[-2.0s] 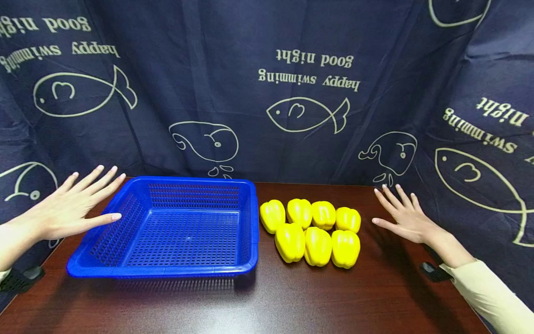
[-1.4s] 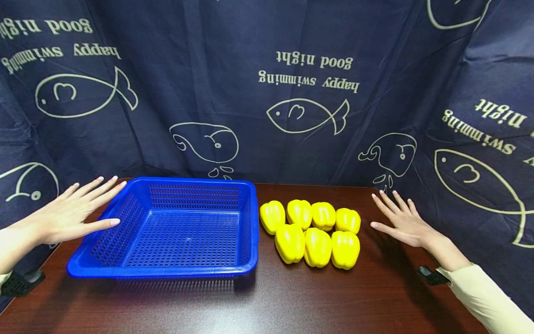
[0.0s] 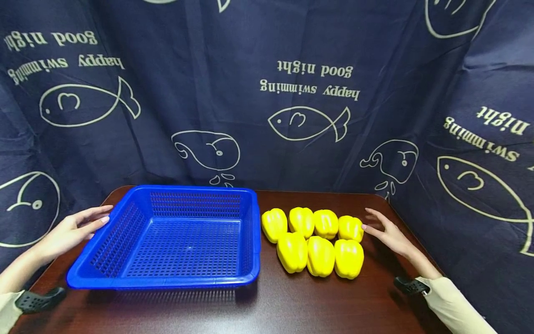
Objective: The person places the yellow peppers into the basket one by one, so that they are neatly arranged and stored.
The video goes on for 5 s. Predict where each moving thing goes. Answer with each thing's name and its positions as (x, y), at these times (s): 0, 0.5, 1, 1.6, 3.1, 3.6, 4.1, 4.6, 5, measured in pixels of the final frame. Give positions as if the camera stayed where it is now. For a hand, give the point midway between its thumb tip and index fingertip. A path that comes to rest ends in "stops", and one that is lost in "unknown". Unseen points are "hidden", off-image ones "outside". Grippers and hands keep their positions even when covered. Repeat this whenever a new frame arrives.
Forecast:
yellow bell pepper: (350, 228) (350, 228) (350, 228) (350, 228) (351, 229) (354, 225) (356, 220) (347, 217) (333, 216)
right hand: (367, 218) (361, 221) (356, 225) (357, 226) (357, 227) (362, 221) (364, 215) (355, 212) (342, 211)

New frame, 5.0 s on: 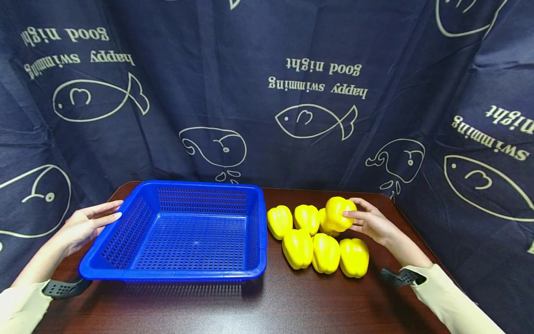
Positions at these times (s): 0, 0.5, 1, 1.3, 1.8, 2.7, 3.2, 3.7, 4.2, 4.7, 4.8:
yellow bell pepper: (340, 213) (321, 215) (303, 213) (291, 211) (273, 208) (227, 207) (204, 204) (188, 200) (171, 203) (162, 208) (162, 209)
right hand: (348, 209) (328, 209) (310, 207) (299, 205) (280, 201) (233, 198) (209, 196) (192, 193) (174, 195) (163, 201) (162, 202)

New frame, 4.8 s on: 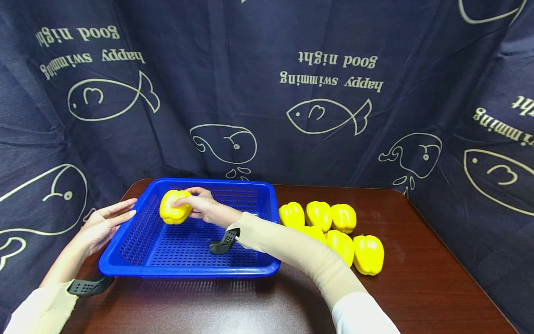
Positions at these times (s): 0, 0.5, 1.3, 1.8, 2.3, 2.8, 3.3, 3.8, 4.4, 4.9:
right hand: (175, 200) (173, 203) (170, 207) (174, 208) (175, 208) (176, 205) (179, 199) (189, 189) (214, 175) (233, 177)

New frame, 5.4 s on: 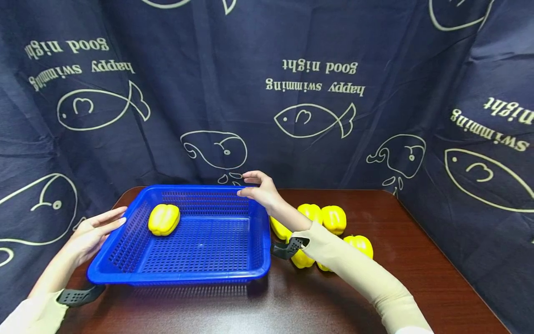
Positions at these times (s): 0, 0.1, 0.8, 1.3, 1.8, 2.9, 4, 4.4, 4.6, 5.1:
right hand: (240, 185) (244, 187) (266, 196) (279, 211) (297, 214) (350, 217) (362, 243) (360, 245) stops

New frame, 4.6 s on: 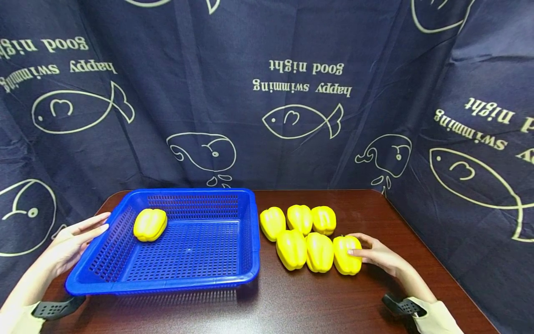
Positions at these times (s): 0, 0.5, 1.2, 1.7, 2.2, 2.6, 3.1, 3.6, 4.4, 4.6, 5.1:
yellow bell pepper: (347, 255) (348, 256) (351, 251) (352, 238) (343, 231) (330, 231) (313, 229) (292, 225) (255, 225) (244, 228) (229, 225)
right hand: (350, 246) (350, 248) (354, 243) (355, 231) (348, 224) (335, 224) (318, 221) (299, 216) (264, 214) (255, 215) (237, 212)

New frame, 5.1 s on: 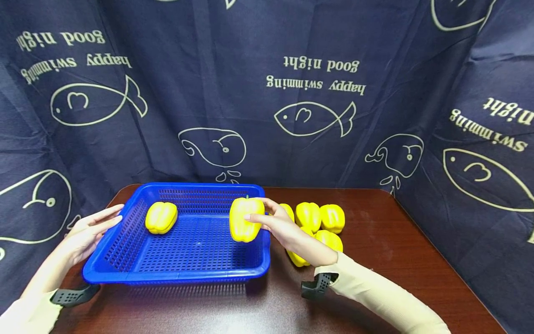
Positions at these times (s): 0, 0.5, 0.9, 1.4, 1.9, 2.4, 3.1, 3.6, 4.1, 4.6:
yellow bell pepper: (246, 219) (230, 218) (221, 215) (210, 207) (200, 203) (190, 200) (186, 210) (184, 215) (186, 217) (186, 219)
right hand: (249, 208) (233, 206) (224, 205) (210, 197) (200, 194) (192, 192) (187, 202) (187, 207) (189, 210) (189, 212)

